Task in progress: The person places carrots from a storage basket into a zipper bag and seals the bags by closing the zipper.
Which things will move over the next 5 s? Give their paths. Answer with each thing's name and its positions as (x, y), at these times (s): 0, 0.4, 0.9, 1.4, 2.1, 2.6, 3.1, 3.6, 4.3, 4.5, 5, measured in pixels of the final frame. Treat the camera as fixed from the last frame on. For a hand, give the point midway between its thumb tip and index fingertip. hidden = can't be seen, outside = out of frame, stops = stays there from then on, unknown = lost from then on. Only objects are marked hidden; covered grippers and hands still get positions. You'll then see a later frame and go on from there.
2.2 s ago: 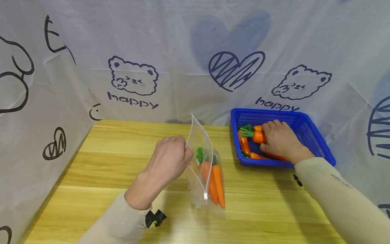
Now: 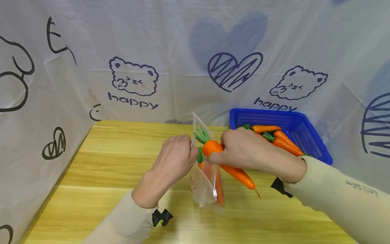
clear zipper bag: (206, 172) (213, 172) (217, 169) (209, 173) (196, 169) (198, 161) (198, 161) (201, 161) stops
toy carrot with spiky stem: (228, 164) (223, 154) (220, 153) (213, 158) (198, 152) (200, 175) stops
left hand: (188, 149) (200, 149) (205, 147) (202, 148) (189, 143) (172, 139) (172, 141) (173, 142) stops
right hand: (218, 156) (217, 148) (212, 142) (208, 146) (216, 149) (223, 142) (222, 140) (222, 135) (250, 138) (252, 147) (252, 153)

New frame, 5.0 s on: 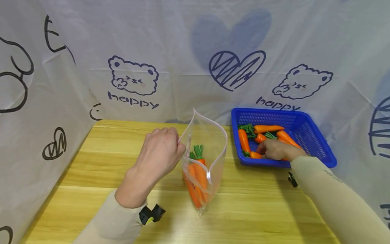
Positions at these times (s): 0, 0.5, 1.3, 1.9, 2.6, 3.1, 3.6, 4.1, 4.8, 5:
clear zipper bag: (203, 162) (202, 163) (204, 163) (203, 163) (203, 164) (205, 165) (208, 169) (208, 170) (203, 165) (203, 165)
light orange leafy toy carrot: (258, 156) (265, 149) (265, 144) (264, 134) (255, 131) (237, 134) (223, 148) (209, 157) (205, 183) (205, 183)
left hand: (175, 144) (175, 146) (177, 145) (176, 146) (178, 146) (184, 146) (189, 146) (190, 146) (182, 144) (182, 143)
right hand: (254, 154) (257, 147) (260, 142) (260, 136) (254, 133) (233, 136) (217, 143) (204, 147) (226, 132) (224, 137)

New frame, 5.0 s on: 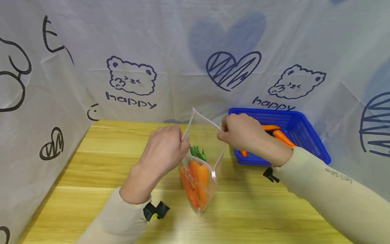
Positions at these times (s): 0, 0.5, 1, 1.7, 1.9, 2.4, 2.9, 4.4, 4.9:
glossy leafy toy carrot: (243, 152) (243, 152) (241, 142) (244, 140) (251, 140) (261, 148) (257, 147) (260, 138) (254, 123)
right hand: (221, 135) (242, 126) (242, 146) (247, 147) (257, 144) (259, 146) (253, 145) (258, 137) (251, 127)

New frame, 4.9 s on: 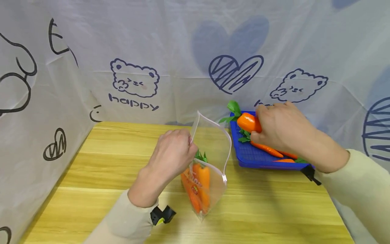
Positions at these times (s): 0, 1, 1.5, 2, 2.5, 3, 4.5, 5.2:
clear zipper bag: (205, 167) (208, 173) (208, 173) (200, 168) stops
light orange leafy toy carrot: (205, 185) (206, 190) (207, 195) (202, 187) (199, 188) (200, 188) stops
glossy leafy toy carrot: (258, 127) (210, 155) (204, 174) (192, 177) stops
broad-leaved toy carrot: (266, 148) (266, 148) (266, 148) (266, 148) (266, 148) (266, 148) (259, 147) (258, 147)
left hand: (186, 147) (194, 147) (192, 147) (181, 145) (172, 143) (170, 144) (174, 146) (176, 146)
right hand: (254, 130) (205, 146) (205, 159) (221, 134) (218, 140) (244, 127) (255, 148) (253, 148)

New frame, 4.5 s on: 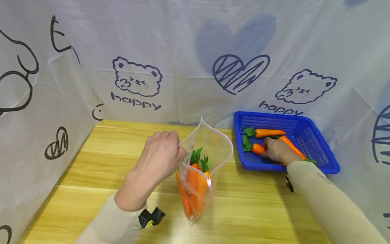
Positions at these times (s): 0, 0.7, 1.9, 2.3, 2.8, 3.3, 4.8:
broad-leaved toy carrot: (263, 150) (262, 150) (267, 138) (264, 140) (258, 143) (230, 161) (191, 190)
left hand: (176, 148) (177, 148) (177, 148) (178, 148) (180, 148) (184, 149) (171, 147)
right hand: (258, 150) (256, 150) (261, 139) (259, 140) (249, 143) (222, 150) (220, 144)

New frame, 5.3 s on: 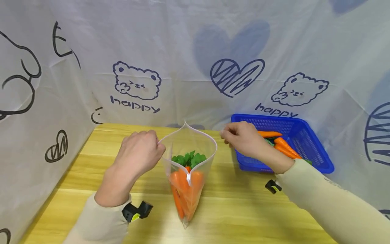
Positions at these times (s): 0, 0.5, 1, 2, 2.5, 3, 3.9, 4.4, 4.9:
clear zipper bag: (188, 172) (189, 172) (190, 172) (192, 172) (192, 172) (193, 173) (193, 173) (193, 173) (194, 179)
toy carrot with spiky stem: (286, 152) (285, 152) (284, 152) (267, 155) (265, 153) (269, 144) (268, 140) (248, 138) (218, 153)
left hand: (155, 147) (155, 147) (159, 148) (161, 148) (162, 148) (162, 148) (164, 148) (168, 148) (176, 149)
right hand: (222, 137) (265, 145) (283, 149) (261, 153) (260, 153) (262, 144) (259, 141) (241, 141) (211, 149)

